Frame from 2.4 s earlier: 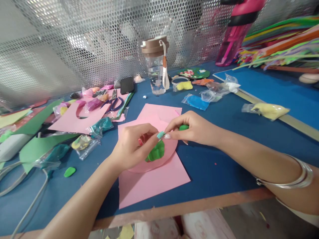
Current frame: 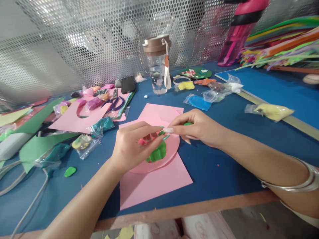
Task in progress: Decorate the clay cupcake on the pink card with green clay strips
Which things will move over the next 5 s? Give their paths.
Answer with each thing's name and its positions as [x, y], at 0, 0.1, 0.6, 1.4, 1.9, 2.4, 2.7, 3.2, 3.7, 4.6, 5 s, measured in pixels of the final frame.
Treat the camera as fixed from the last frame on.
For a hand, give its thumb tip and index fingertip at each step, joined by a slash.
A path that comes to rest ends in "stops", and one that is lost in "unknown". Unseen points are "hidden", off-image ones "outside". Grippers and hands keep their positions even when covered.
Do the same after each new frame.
green clay lump: [188, 124] [188, 124] [188, 125] [188, 125] [187, 125] [188, 125] [188, 125] [188, 124] [189, 124] [185, 131] [187, 130]
thin green clay strip: [162, 132] [162, 132] [163, 133] [163, 133] [166, 131] [165, 132] [164, 132] [163, 132] [163, 132] [170, 137] [167, 136]
left hand: [164, 135]/[164, 133] [164, 135]/[163, 133] [164, 136]/[164, 133] [163, 136]/[163, 134] [162, 135]/[163, 136] [160, 132]/[159, 138] [159, 133]/[159, 138] [157, 131]/[158, 138] [158, 131]/[158, 139] [165, 137]/[163, 145] [162, 135]/[161, 144]
right hand: [166, 134]/[165, 135] [166, 134]/[165, 135] [167, 135]/[165, 135] [165, 132]/[166, 136] [167, 132]/[164, 135] [165, 134]/[164, 135] [165, 135]/[164, 135] [166, 133]/[165, 134] [168, 132]/[167, 135] [171, 140]/[167, 142] [167, 142]/[168, 142]

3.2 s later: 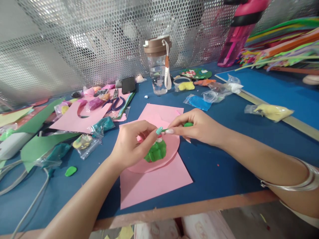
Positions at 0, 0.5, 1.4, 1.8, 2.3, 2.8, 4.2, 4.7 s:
green clay lump: [188, 124] [189, 124] [185, 130] [187, 130] [187, 128] [187, 127] [185, 134] [186, 132]
thin green clay strip: [163, 131] [163, 131] [170, 136] [167, 136] [167, 135] [165, 134] [171, 141] [166, 141]
left hand: [157, 131]/[158, 138] [158, 130]/[158, 138] [165, 137]/[163, 144] [163, 135]/[161, 143] [162, 135]/[162, 142] [160, 135]/[159, 141] [168, 141]/[164, 152] [164, 138]/[162, 148]
right hand: [166, 133]/[165, 134] [168, 132]/[167, 135] [171, 140]/[167, 142] [167, 141]/[168, 142] [167, 140]/[166, 140] [167, 139]/[166, 139] [169, 147]/[168, 148] [168, 146]/[166, 146]

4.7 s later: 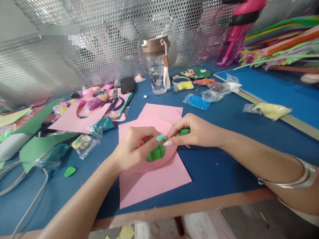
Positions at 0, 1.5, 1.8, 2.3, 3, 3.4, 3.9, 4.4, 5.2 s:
green clay lump: [185, 131] [186, 131] [185, 129] [188, 126] [189, 124] [189, 124] [185, 127] [181, 136] [179, 140]
thin green clay strip: [164, 141] [167, 138] [166, 136] [166, 133] [164, 132] [164, 131] [166, 136] [160, 145] [159, 150]
left hand: [163, 137]/[161, 148] [163, 139]/[163, 140] [161, 136]/[162, 138] [157, 134]/[161, 134] [159, 136]/[159, 136] [159, 133]/[158, 135] [160, 135]/[159, 139] [157, 147]/[155, 152] [154, 154]/[152, 158]
right hand: [166, 146]/[165, 145] [168, 143]/[168, 144] [167, 142]/[165, 142] [169, 137]/[168, 139] [170, 135]/[169, 137] [171, 134]/[169, 137] [174, 134]/[163, 132] [167, 142]/[175, 145] [168, 144]/[179, 146]

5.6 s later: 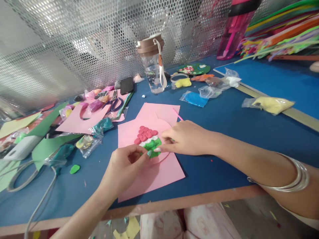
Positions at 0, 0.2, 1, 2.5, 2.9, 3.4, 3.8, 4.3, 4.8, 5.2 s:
green clay lump: [174, 138] [174, 139] [173, 140] [172, 131] [168, 117] [159, 132] [158, 133] [154, 126] [160, 132] [162, 131]
left hand: [148, 154]/[147, 159] [148, 154]/[146, 159] [146, 157]/[143, 162] [140, 142]/[141, 122] [141, 123]/[145, 117] [158, 137]/[159, 123] [153, 134]/[155, 131] [149, 133]/[148, 126] [153, 138]/[153, 134] [152, 138]/[156, 139]
right hand: [159, 148]/[173, 147] [160, 148]/[173, 146] [161, 150]/[174, 146] [167, 135]/[153, 125] [161, 122]/[160, 122] [151, 120]/[152, 134] [150, 124]/[144, 123] [150, 129]/[150, 135] [149, 138]/[153, 140] [148, 138]/[159, 145]

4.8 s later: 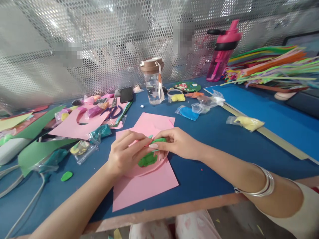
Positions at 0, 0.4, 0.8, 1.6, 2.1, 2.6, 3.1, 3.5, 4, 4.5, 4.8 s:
green clay lump: [159, 141] [161, 141] [173, 121] [165, 134] [150, 137] [133, 140] [143, 134] [153, 143] [159, 151] [176, 170] [173, 162]
small clear plastic bag: [200, 108] [200, 108] [200, 108] [200, 108] [200, 108] [198, 105] [194, 108] [170, 141] [169, 146] [171, 170] [168, 165]
left hand: [152, 147]/[153, 143] [151, 147]/[155, 147] [121, 125]/[126, 120] [142, 140]/[144, 138] [151, 145]/[157, 139] [134, 141]/[139, 136] [140, 138]/[140, 127] [149, 147]/[153, 136] [153, 151]/[159, 149] [166, 165]/[161, 148] [164, 164]/[156, 166]
right hand: [150, 146]/[152, 149] [148, 146]/[157, 153] [166, 118]/[164, 120] [159, 121]/[158, 135] [160, 131]/[152, 120] [198, 108]/[194, 98] [188, 113]/[185, 103] [166, 150]/[156, 131] [163, 156]/[158, 143] [161, 175]/[152, 164] [164, 172]/[157, 158]

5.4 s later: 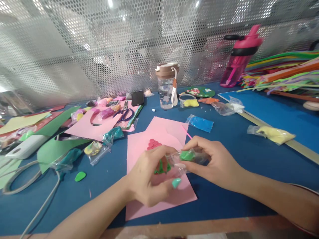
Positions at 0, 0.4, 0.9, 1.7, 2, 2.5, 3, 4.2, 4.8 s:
green clay lump: [187, 155] [187, 161] [181, 152] hidden hidden hidden [205, 115] stops
small clear plastic bag: [187, 159] [188, 165] [185, 154] [197, 119] [203, 116] stops
left hand: [178, 178]/[179, 159] [178, 169]/[169, 180] [170, 157]/[164, 165] [161, 154]/[164, 150] stops
right hand: [180, 166]/[183, 158] [181, 168]/[176, 160] [180, 160]/[176, 150] [193, 125]/[194, 114] [190, 134]/[196, 115] [190, 133]/[196, 112] [195, 130]/[201, 115] [208, 119]/[202, 115] [202, 121]/[199, 115]

